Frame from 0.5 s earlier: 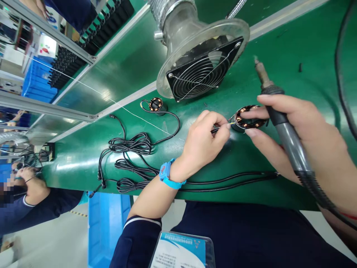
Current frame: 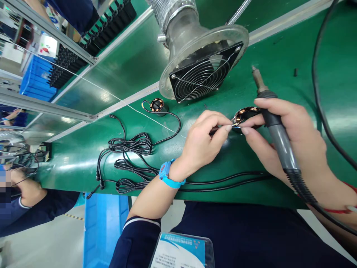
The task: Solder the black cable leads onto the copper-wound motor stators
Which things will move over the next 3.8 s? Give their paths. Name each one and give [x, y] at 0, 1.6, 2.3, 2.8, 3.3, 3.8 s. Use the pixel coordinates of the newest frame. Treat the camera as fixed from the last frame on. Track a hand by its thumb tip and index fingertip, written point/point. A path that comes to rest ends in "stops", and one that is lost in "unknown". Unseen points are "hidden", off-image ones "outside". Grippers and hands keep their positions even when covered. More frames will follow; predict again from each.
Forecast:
soldering iron: [277, 130] [302, 156] hidden hidden [267, 122] [273, 132]
copper-wound motor stator: [248, 118] [251, 119] [251, 119] [249, 120] [248, 122] [254, 132]
black cable with stripped leads: [214, 132] [220, 135] [219, 135] [219, 134] [225, 126] [237, 132]
thin silver solder wire: [130, 106] [135, 113] [134, 113] [132, 113] stops
left hand: [230, 125]/[231, 130] [230, 131]/[230, 134] [231, 130]/[230, 133] [230, 130]/[230, 132] [224, 126]/[219, 132] [238, 130]/[233, 135]
right hand: [243, 128]/[254, 99] [304, 168]/[289, 156] unknown

